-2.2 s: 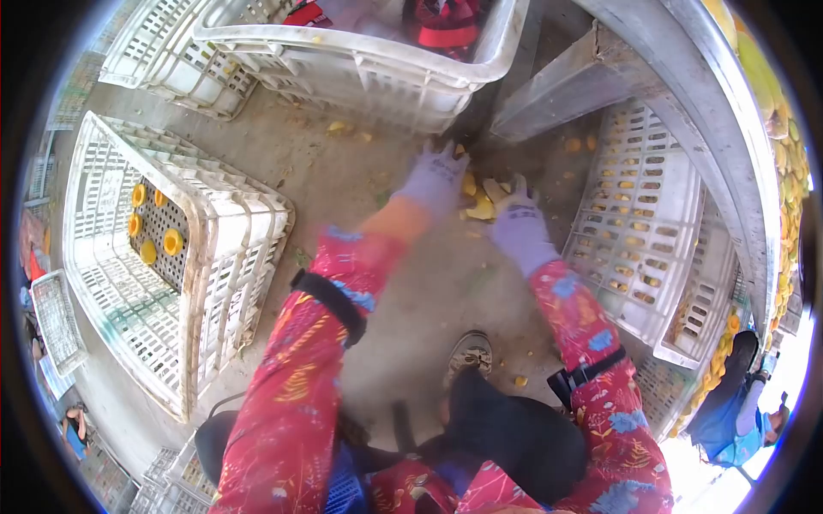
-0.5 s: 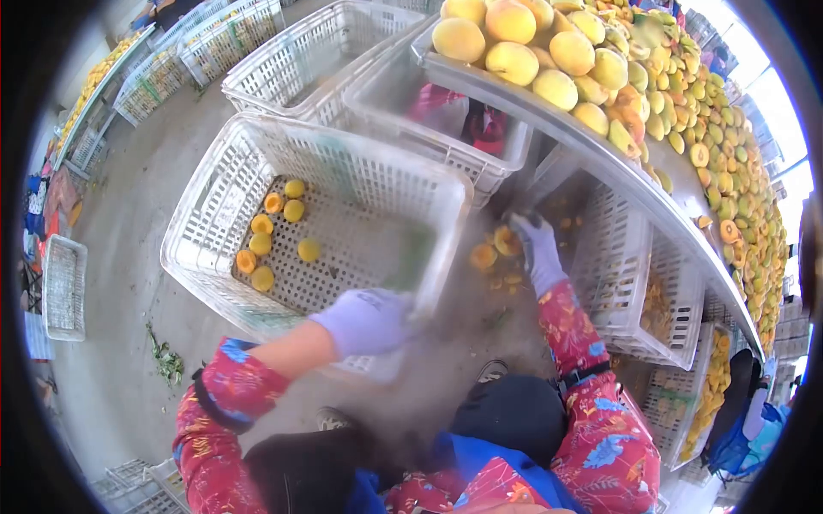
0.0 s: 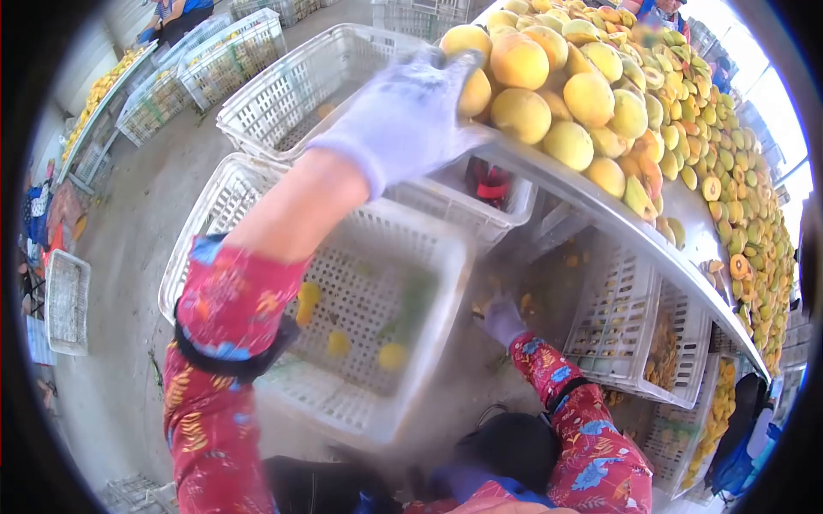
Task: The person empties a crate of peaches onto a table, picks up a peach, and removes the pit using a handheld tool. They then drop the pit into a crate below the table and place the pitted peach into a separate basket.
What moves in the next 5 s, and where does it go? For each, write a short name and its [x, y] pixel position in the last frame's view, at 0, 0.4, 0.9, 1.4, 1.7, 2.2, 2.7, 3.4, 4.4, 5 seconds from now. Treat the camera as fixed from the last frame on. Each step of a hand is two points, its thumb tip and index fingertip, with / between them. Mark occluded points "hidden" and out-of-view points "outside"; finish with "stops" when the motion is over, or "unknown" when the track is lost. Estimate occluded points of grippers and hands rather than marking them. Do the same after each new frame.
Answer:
whole yellow peach: [467, 90] [348, 68] hidden hidden hidden hidden hidden hidden hidden hidden
whole yellow peach: [464, 45] [464, 45] outside hidden hidden hidden hidden hidden hidden hidden
whole orange-yellow peach: hidden [465, 100] [465, 100] [461, 36] outside hidden hidden hidden hidden hidden
orange-yellow peach half: [484, 306] [467, 274] [465, 151] hidden hidden hidden hidden hidden hidden hidden
left hand: [482, 120]/[471, 64] [378, 27]/[352, 0] outside [503, 28]/[443, 5] [547, 60]/[488, 24] [426, 19]/outside [686, 498]/[685, 458] unknown
right hand: [476, 315]/[485, 297] [508, 298]/[517, 259] [702, 269]/[697, 235] [718, 378]/[707, 364] [745, 389]/[733, 378] unknown

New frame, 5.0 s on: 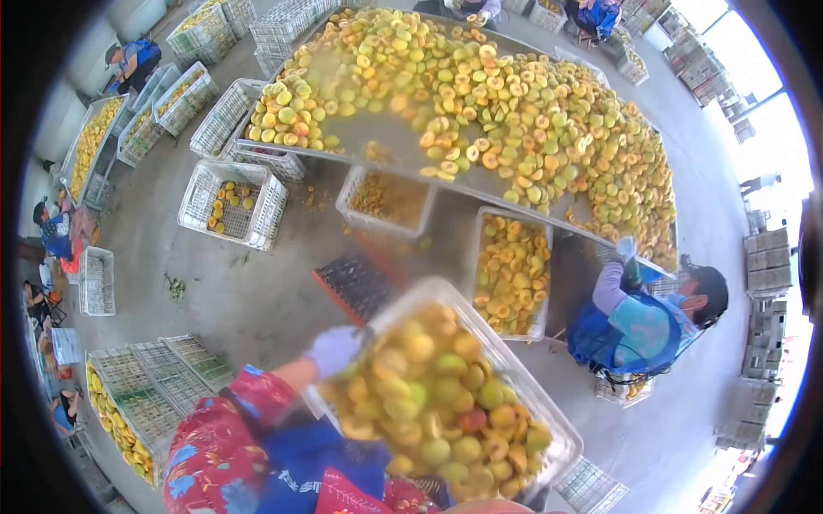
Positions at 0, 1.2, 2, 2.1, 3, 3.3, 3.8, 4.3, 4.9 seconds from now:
white slotted peach crate: [437, 398] [395, 146] [372, 181] [383, 155] [398, 115] [398, 51] [463, 194] [543, 405] [451, 456]
left hand: [364, 336]/[358, 339] [382, 24]/[378, 27] [392, 90]/[403, 84] [410, 63]/[422, 54] outside outside outside [529, 266]/[539, 257] [431, 303]/[430, 299]
right hand: [541, 469]/[530, 463] [495, 116]/[487, 117] [470, 181]/[463, 181] [468, 178]/[460, 179] [425, 124]/[417, 123] [417, 101]/[409, 100] [420, 181]/[411, 178] [460, 377]/[452, 368] [443, 449]/[437, 438]

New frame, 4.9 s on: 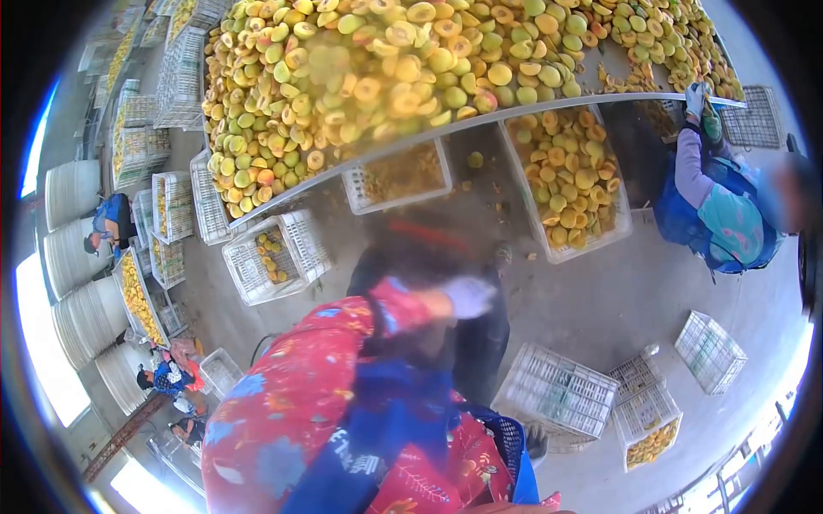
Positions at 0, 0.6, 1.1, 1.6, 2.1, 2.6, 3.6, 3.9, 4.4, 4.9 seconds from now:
greenish-yellow peach half: [476, 159] hidden hidden [452, 152] hidden hidden hidden hidden hidden hidden
left hand: [488, 306]/[486, 296] [422, 244]/[427, 226] [414, 232]/[412, 221] [413, 241]/[422, 227] [368, 244]/[369, 224] [385, 302]/[392, 293] [388, 139]/[392, 126] [385, 139]/[389, 128] [347, 153]/[345, 144] [335, 161]/[320, 147]
right hand: [549, 421]/[542, 412] [481, 177]/[486, 177] [483, 159]/[488, 162] [484, 147]/[471, 138] [551, 211]/[542, 200] [519, 211]/[515, 209] [462, 192]/[464, 188] [476, 208]/[481, 203] [493, 207]/[501, 202] [358, 155]/[352, 151]

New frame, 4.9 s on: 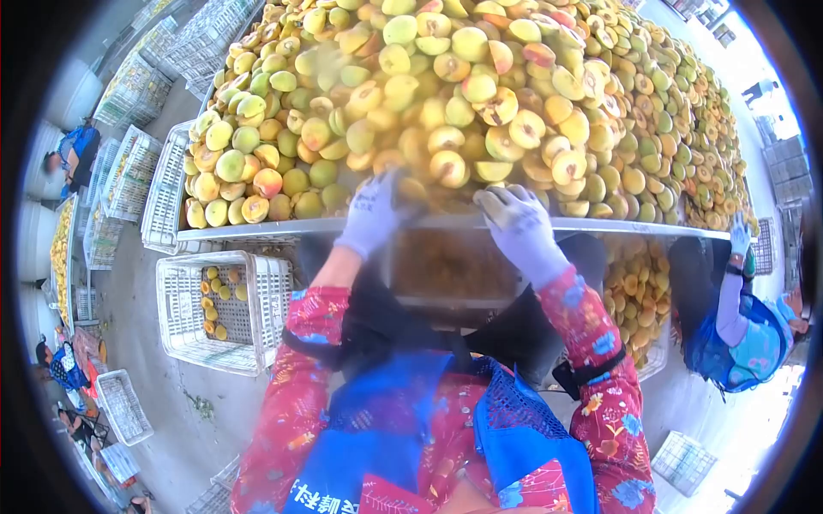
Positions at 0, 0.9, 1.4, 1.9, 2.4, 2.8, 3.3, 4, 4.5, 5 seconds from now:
wooden-handled pitting tool: hidden [450, 187] [499, 192] [483, 233] [497, 253] [497, 262] [482, 275] [509, 283] [489, 333] [490, 299]
yellow peach half: hidden [245, 310] [273, 322] [320, 242] [392, 261] [429, 255] [453, 263] [466, 266] [462, 313] [477, 280]
left hand: [416, 205]/[401, 171] [244, 308]/[238, 325] [270, 322]/[263, 329] [318, 245]/[302, 229] [396, 257]/[398, 243] [445, 262]/[435, 236] [452, 273]/[450, 249] [464, 243]/[482, 248] [449, 286]/[473, 301] [472, 252]/[488, 274]
right hand: [489, 210]/[484, 200] [475, 183]/[477, 175] [505, 191]/[493, 186] [491, 256]/[499, 237] [506, 273]/[513, 250] [498, 282]/[508, 260] [489, 289]/[492, 279] [511, 301]/[509, 283] [486, 352]/[498, 333] [490, 314]/[497, 297]

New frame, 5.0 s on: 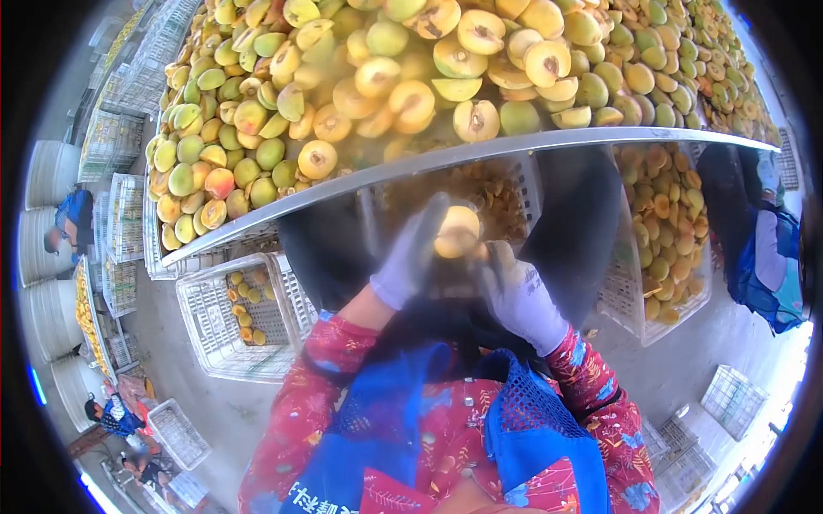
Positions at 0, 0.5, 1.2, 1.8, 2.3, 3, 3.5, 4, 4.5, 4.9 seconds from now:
wooden-handled pitting tool: [480, 252] [474, 237] [468, 244] [465, 253] [473, 245] [488, 215] [459, 227] [444, 237] [436, 259] [437, 260]
yellow peach half: [455, 231] [454, 226] [452, 235] [453, 232] [460, 229] [434, 223] hidden hidden hidden hidden
yellow peach half: [318, 159] [318, 159] [318, 159] [318, 159] [318, 159] [318, 159] [337, 175] [363, 195] [423, 242] [428, 238]
left hand: [438, 196]/[470, 220] [443, 205]/[460, 215] [437, 218]/[453, 224] [451, 228]/[445, 216] [452, 222]/[450, 213] [434, 221]/[423, 207] [273, 193]/[246, 177] [371, 208]/[364, 171] [404, 232]/[411, 221] [414, 229]/[415, 221]
right hand: [483, 272]/[488, 249] [469, 252]/[484, 237] [464, 259]/[474, 247] [454, 269]/[462, 259] [458, 259]/[456, 260] [493, 225]/[489, 226] [468, 218]/[452, 226] [442, 265]/[452, 244] [431, 279]/[444, 263] [435, 285]/[436, 264]

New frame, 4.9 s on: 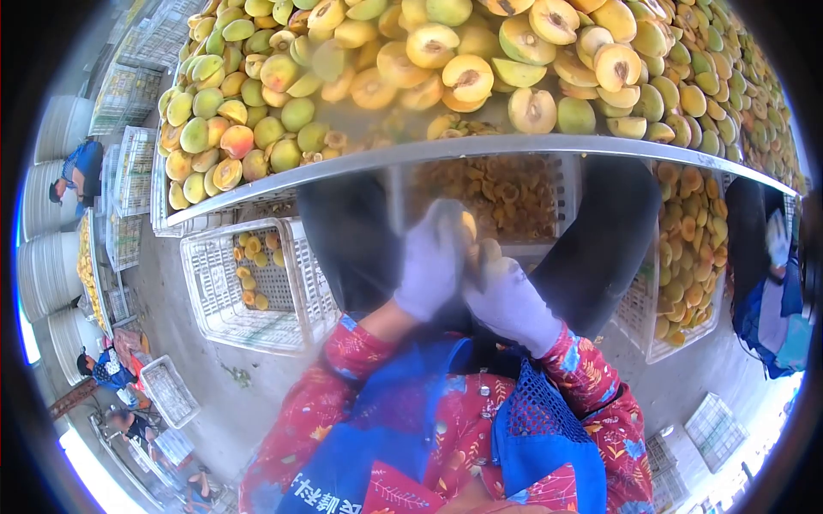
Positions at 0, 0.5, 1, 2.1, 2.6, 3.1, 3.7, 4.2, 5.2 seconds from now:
wooden-handled pitting tool: [473, 253] [481, 257] [491, 256] [515, 233] [513, 230] [477, 217] [491, 223] [502, 229] [534, 244]
yellow peach half: [464, 227] [470, 230] [471, 226] [356, 227] hidden hidden hidden hidden hidden
yellow peach half: [373, 90] [373, 90] [373, 90] [373, 90] [366, 84] [426, 155] [473, 204] [491, 200] [511, 229]
left hand: [455, 218]/[456, 209] [465, 231]/[457, 208] [472, 226]/[463, 211] [343, 216]/[336, 205] [380, 88]/[342, 75] [401, 138]/[411, 122] [473, 198]/[472, 170] [489, 202]/[489, 182] [504, 231]/[508, 208]
right hand: [468, 281]/[472, 258] [478, 284]/[481, 269] [480, 282]/[474, 268] [523, 247]/[524, 245] [522, 209]/[504, 231] [472, 250]/[483, 227] [488, 260]/[482, 230] [497, 237]/[485, 252] [526, 268]/[520, 273]

